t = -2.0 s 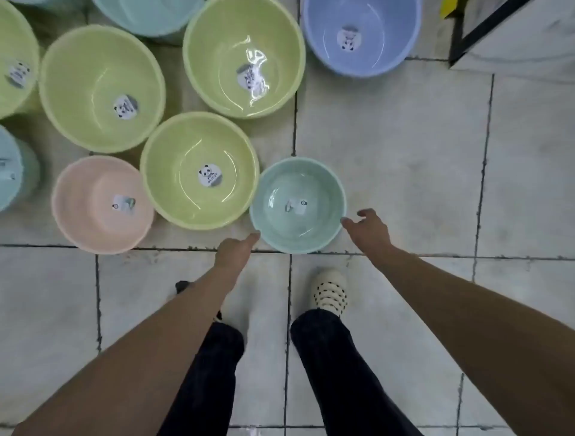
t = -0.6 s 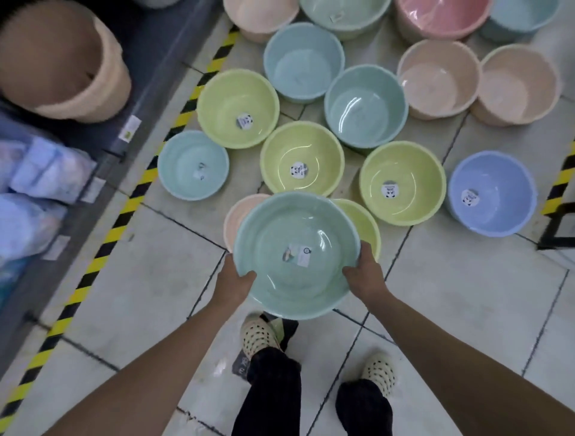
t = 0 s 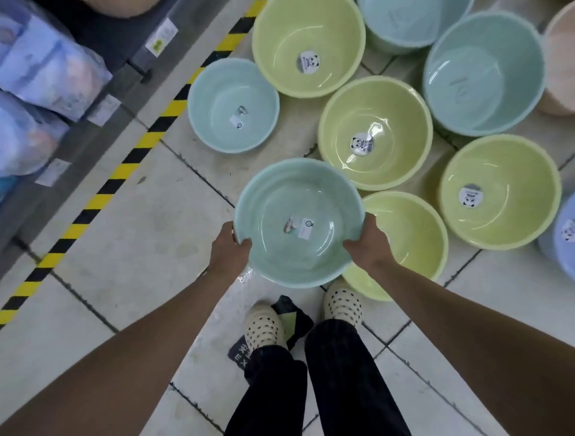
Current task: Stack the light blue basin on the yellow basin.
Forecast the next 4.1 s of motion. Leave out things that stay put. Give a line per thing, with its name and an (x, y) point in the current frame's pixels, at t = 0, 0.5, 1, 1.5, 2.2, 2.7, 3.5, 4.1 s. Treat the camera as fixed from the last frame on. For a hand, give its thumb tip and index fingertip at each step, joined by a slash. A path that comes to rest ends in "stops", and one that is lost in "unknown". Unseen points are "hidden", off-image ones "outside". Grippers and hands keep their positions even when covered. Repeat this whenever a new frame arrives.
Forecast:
small light teal basin with sticker: (299, 223) (294, 213) (282, 209) (277, 194) (243, 94) (210, 87) (226, 111) (224, 135)
left hand: (247, 240)/(240, 225) (255, 229)/(249, 213) (247, 229)/(243, 225) (229, 206)/(228, 203) (165, 84)/(166, 83) (149, 64)/(152, 72) (180, 95)/(184, 91) (183, 118)/(188, 104)
right hand: (349, 241)/(360, 221) (333, 229)/(342, 210) (325, 217)/(327, 202) (323, 200)/(324, 186) (303, 106)/(310, 101) (239, 113)/(253, 105) (253, 133)/(267, 119) (245, 160)/(263, 151)

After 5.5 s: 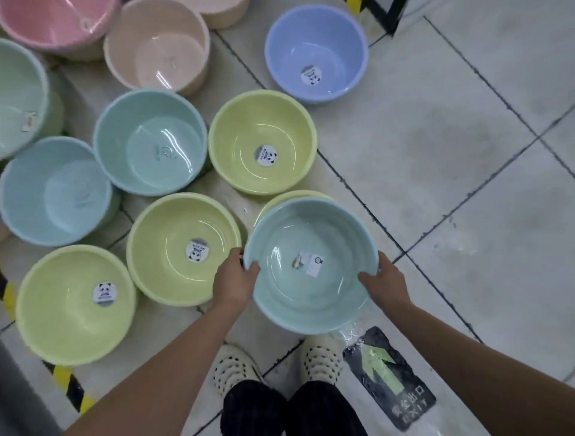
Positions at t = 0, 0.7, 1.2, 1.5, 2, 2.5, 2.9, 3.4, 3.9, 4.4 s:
small light teal basin with sticker: (311, 265) (306, 252) (308, 247) (314, 252) (226, 257) (173, 260) (190, 259) (203, 274) (75, 327) (21, 329)
yellow basin with panda sticker: (289, 198) (289, 198) (289, 198) (313, 251) (207, 259) (151, 267) (173, 265) (181, 285) (9, 355) outside
left hand: (254, 262)/(249, 256) (262, 253)/(254, 243) (268, 245)/(260, 231) (270, 252)/(262, 237) (175, 279)/(155, 266) (124, 290)/(110, 283) (145, 282)/(127, 270) (159, 296)/(152, 283) (21, 371)/(10, 360) outside
right hand: (364, 277)/(366, 253) (344, 260)/(356, 232) (345, 251)/(364, 229) (357, 256)/(370, 235) (282, 235)/(285, 207) (219, 239)/(223, 210) (231, 244)/(238, 218) (238, 255)/(245, 235) (114, 283)/(116, 249) (49, 290)/(49, 261)

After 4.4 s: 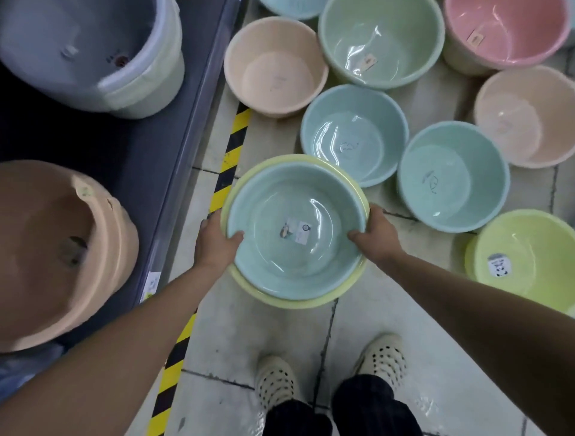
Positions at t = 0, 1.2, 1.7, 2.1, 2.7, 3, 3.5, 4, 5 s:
small light teal basin with sticker: (296, 230) (364, 248) outside outside outside (546, 275) (536, 276) outside outside
yellow basin with panda sticker: (295, 231) (369, 249) outside outside outside (558, 274) (544, 275) outside outside
left hand: (243, 232)/(228, 216) (313, 236)/(305, 212) outside outside (560, 236)/(546, 222) (521, 241)/(506, 226) (509, 242)/(506, 233) outside outside
right hand: (351, 233)/(362, 209) (418, 259)/(427, 233) outside outside outside outside (562, 315)/(572, 317) outside outside

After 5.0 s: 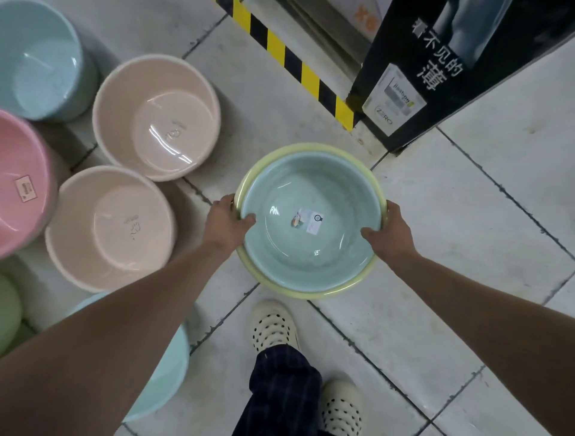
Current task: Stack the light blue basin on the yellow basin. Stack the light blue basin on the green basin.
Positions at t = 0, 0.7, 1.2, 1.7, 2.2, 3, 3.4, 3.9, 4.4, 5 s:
teal basin with elephant print: (153, 364) (153, 364) (153, 364) (153, 364) (153, 364) (128, 345) (142, 339) outside outside (49, 416)
left hand: (255, 218)/(246, 208) (261, 218)/(255, 204) (242, 234)/(232, 218) outside outside (91, 416)/(105, 415) (102, 419)/(100, 410) outside outside outside
right hand: (365, 229)/(382, 204) (360, 227)/(375, 204) (357, 228)/(363, 213) outside outside (135, 324)/(157, 300) (161, 318)/(162, 302) outside outside (38, 385)/(40, 371)

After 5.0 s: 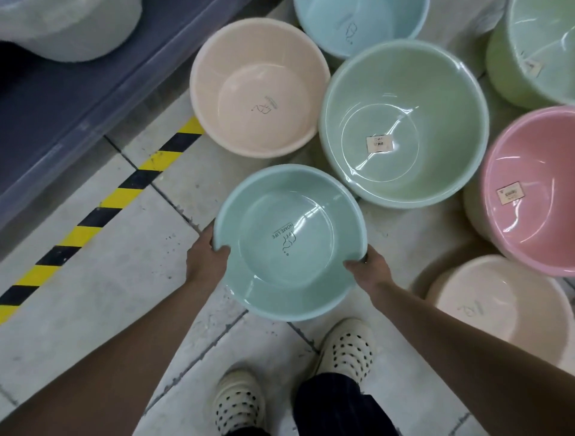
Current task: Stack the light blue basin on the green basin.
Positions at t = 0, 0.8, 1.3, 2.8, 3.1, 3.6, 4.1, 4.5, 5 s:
teal basin with elephant print: (290, 242) (296, 210) (267, 71) (253, 107) (256, 106) outside outside outside outside
left hand: (225, 248)/(218, 220) (178, 227)/(172, 201) (145, 86)/(142, 70) (191, 110)/(184, 108) (190, 106)/(184, 104) outside outside outside outside
right hand: (349, 263)/(351, 248) (414, 208)/(406, 179) (404, 46)/(397, 26) (316, 108)/(326, 102) (318, 108)/(320, 107) outside outside (425, 2)/outside (424, 17)/(430, 10)

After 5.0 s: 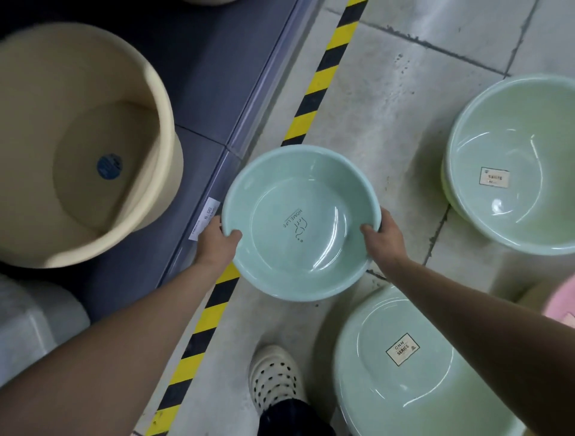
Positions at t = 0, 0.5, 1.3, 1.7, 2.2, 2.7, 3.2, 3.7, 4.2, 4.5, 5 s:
teal basin with elephant print: (301, 222) (526, 279) hidden outside outside outside outside outside outside outside hidden
left hand: (237, 231)/(236, 224) (393, 250)/(408, 213) unknown
right hand: (366, 227)/(369, 206) outside unknown

